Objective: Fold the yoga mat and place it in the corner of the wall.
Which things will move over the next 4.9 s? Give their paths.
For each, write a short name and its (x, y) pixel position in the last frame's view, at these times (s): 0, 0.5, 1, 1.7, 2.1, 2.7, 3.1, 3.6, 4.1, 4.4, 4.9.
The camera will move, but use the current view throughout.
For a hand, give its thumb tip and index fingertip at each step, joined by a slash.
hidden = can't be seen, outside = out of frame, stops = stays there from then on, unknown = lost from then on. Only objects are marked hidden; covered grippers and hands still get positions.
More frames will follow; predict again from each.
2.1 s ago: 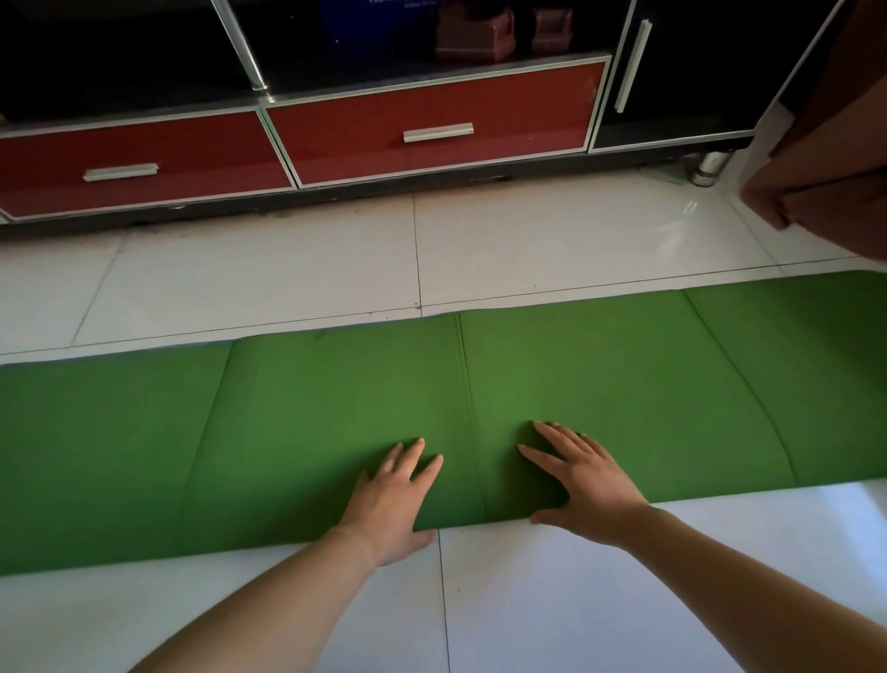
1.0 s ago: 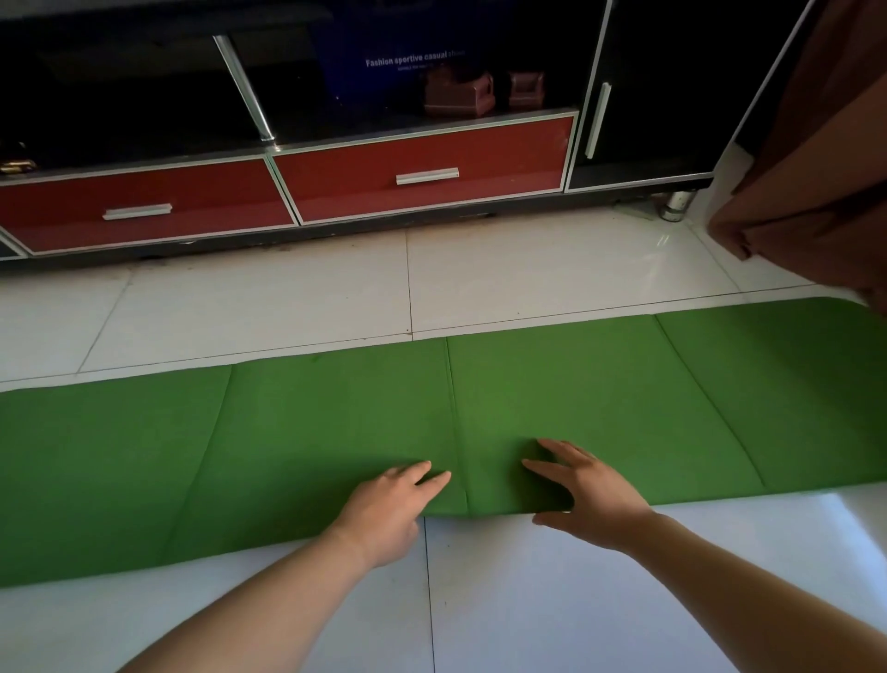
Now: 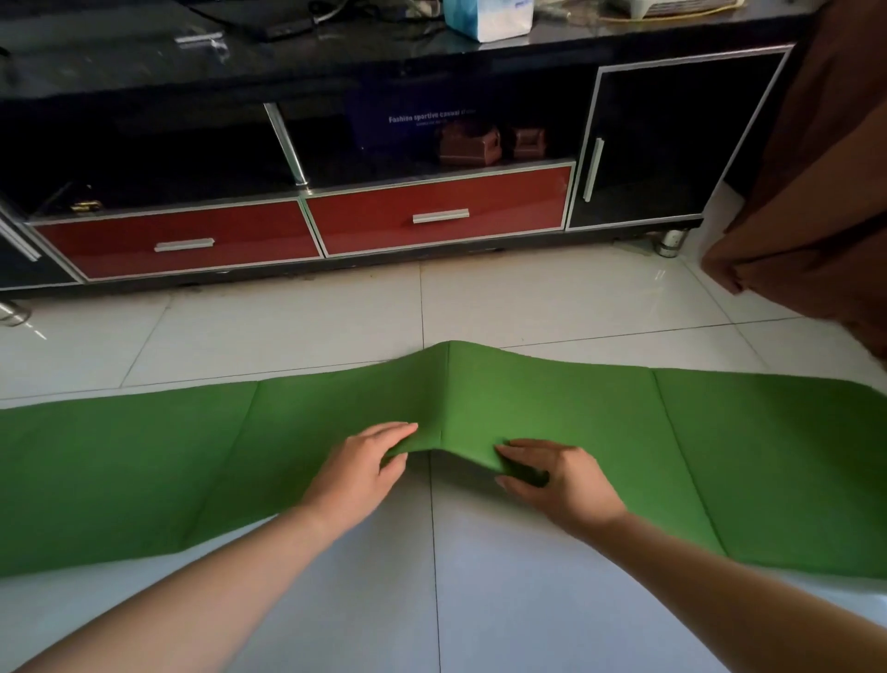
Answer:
green yoga mat: (446, 393) (443, 397) (448, 400) (449, 415) (450, 425) (487, 454) (533, 414) outside hidden hidden hidden
left hand: (404, 451)/(418, 420) (421, 456)/(420, 420) (428, 461)/(430, 430) (442, 504)/(428, 442) (407, 482)/(423, 418) (481, 491)/(507, 447) (531, 444)/(544, 398) (833, 297)/outside unknown
right hand: (498, 484)/(496, 448) (488, 489)/(487, 456) (485, 481)/(493, 448) (454, 460)/(481, 458) (445, 496)/(456, 489) (484, 545)/(504, 509) (581, 506)/(572, 472) unknown

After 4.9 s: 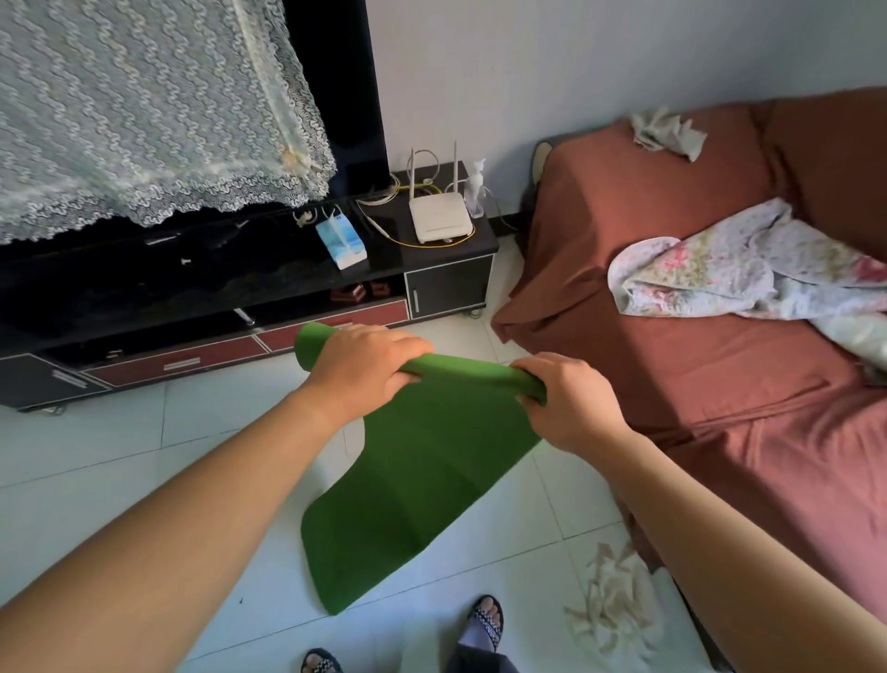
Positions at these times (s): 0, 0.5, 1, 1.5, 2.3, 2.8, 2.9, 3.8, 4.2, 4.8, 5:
green yoga mat: (430, 437) (342, 486) (310, 535) (340, 558) (544, 591) (599, 538) (570, 525) (430, 588) (423, 600) (404, 634) (404, 634)
left hand: (418, 378)/(428, 355) (320, 457)/(338, 425) (279, 544)/(309, 527) (325, 536)/(347, 514) (495, 405)/(524, 369) (498, 442)/(520, 429) (478, 458)/(501, 451) (362, 590)/(386, 585) (346, 605)/(375, 605) (387, 622)/(402, 585) (403, 600)/(415, 570)
right hand: (524, 396)/(506, 369) (432, 450)/(409, 426) (380, 569)/(366, 544) (421, 566)/(411, 541) (659, 455)/(653, 406) (619, 497)/(614, 455) (589, 522)/(585, 481) (416, 657)/(427, 622) (418, 665)/(438, 636) (425, 622)/(440, 603) (430, 605)/(442, 588)

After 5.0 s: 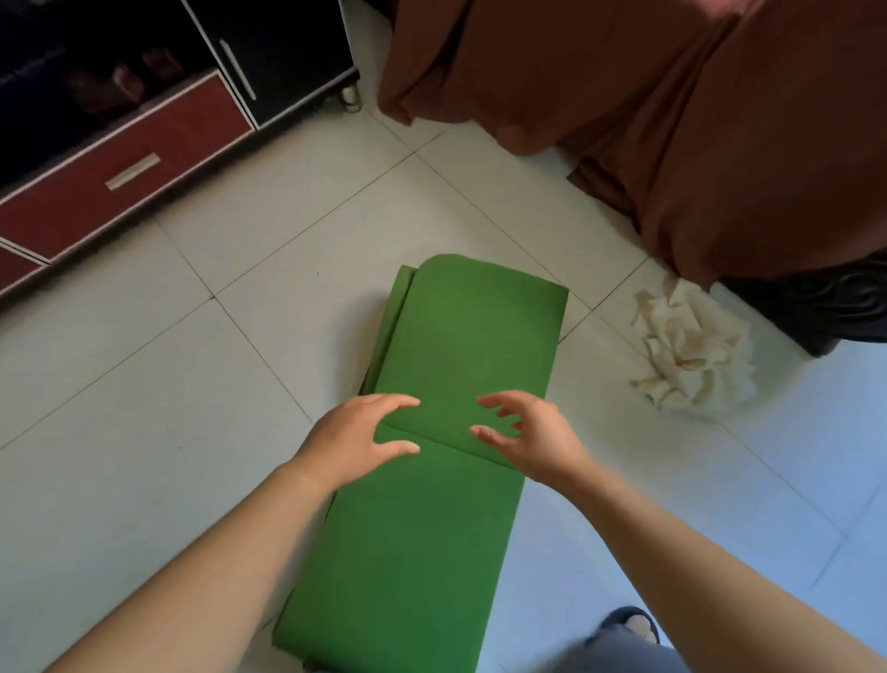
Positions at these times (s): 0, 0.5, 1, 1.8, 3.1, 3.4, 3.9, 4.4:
green yoga mat: (443, 451) (443, 451) (392, 452) (420, 455) (437, 420) stops
left hand: (420, 447)/(418, 397) (428, 404)/(434, 373) (415, 391)/(388, 346) (392, 410)/(361, 364) (395, 481)/(403, 439) (394, 551)/(398, 488) (401, 549)/(407, 479) (398, 554)/(406, 482)
right hand: (469, 429)/(475, 400) (460, 401)/(459, 379) (488, 420)/(512, 384) (465, 435)/(490, 396) (445, 471)/(455, 423) (415, 513)/(437, 455) (419, 502)/(440, 452) (426, 558)/(433, 515)

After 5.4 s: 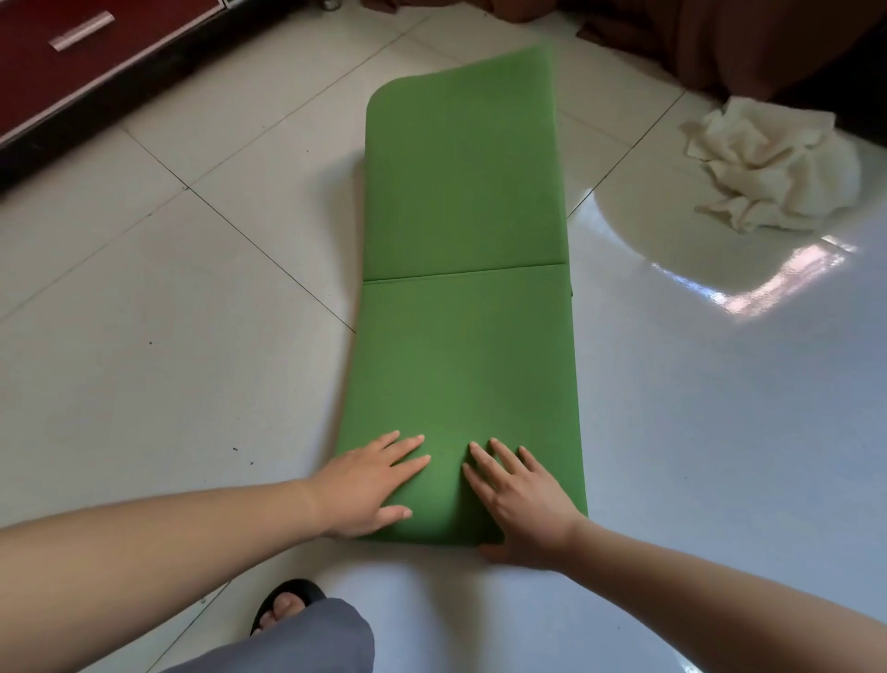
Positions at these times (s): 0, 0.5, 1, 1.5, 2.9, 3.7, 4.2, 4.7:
green yoga mat: (466, 298) (465, 289) (467, 253) (477, 202) (464, 224) (469, 211) stops
left hand: (413, 508)/(433, 448) (436, 519)/(443, 428) (398, 287)/(415, 251) (383, 138)/(382, 72) (451, 164)/(446, 150) (445, 190)/(454, 169) (454, 281)/(438, 230) (439, 328)/(435, 234)
right hand: (497, 595)/(490, 499) (494, 518)/(474, 450) (515, 322)/(511, 277) (524, 95)/(525, 53) (467, 168)/(471, 126) (490, 239)/(488, 203) (495, 234)/(474, 190) (492, 244)/(473, 189)

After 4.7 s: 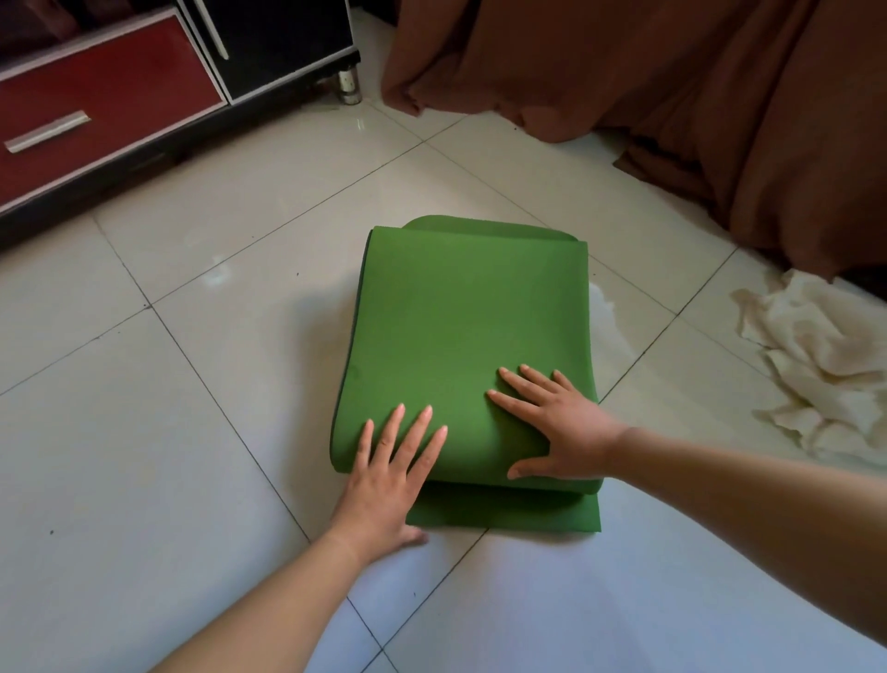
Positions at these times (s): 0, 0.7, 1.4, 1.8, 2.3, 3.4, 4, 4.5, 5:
green yoga mat: (471, 364) (469, 365) (475, 361) (474, 359) (473, 375) (488, 333) (487, 342) (497, 343) outside
left hand: (425, 568)/(433, 430) (436, 502)/(437, 426) (443, 308)/(436, 260) (456, 261)/(441, 232) (437, 301)/(420, 270) (469, 272)/(462, 236) (463, 288)/(451, 245) (455, 277)/(442, 238) outside
right hand: (504, 473)/(486, 385) (505, 463)/(483, 389) (488, 282)/(498, 235) (482, 282)/(496, 233) (482, 318)/(499, 267) (504, 279)/(522, 234) (509, 287)/(527, 251) (519, 272)/(543, 243) outside

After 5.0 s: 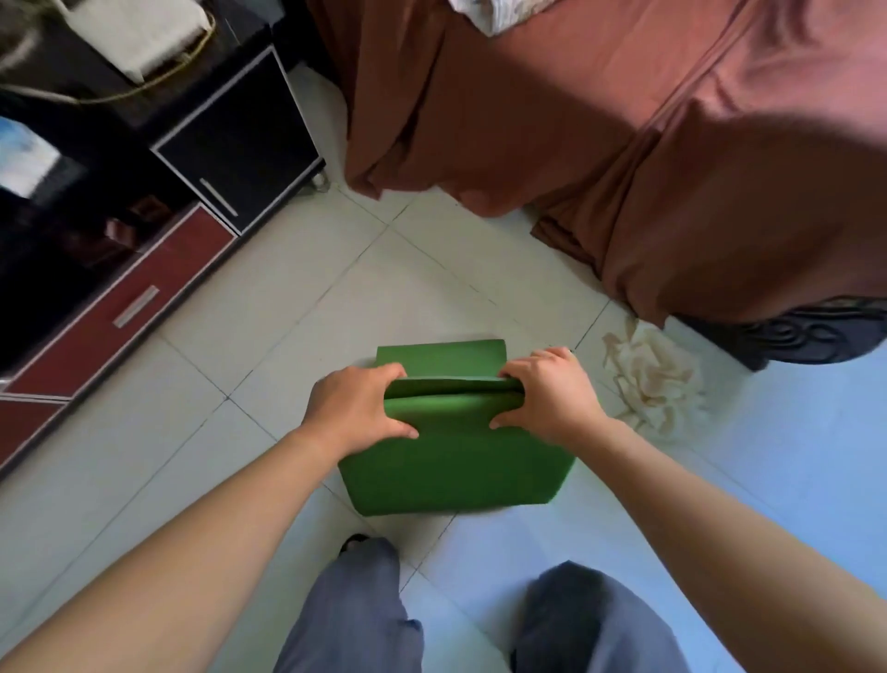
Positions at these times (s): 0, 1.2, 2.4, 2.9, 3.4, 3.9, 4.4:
green yoga mat: (450, 437) (436, 408) (447, 441) (525, 487) hidden hidden hidden
left hand: (423, 432)/(404, 375) (407, 375)/(400, 348) (423, 436)/(414, 395) (447, 636)/(399, 484) unknown
right hand: (484, 422)/(495, 377) (442, 367)/(454, 348) (481, 459)/(488, 394) (639, 577)/(577, 328) unknown

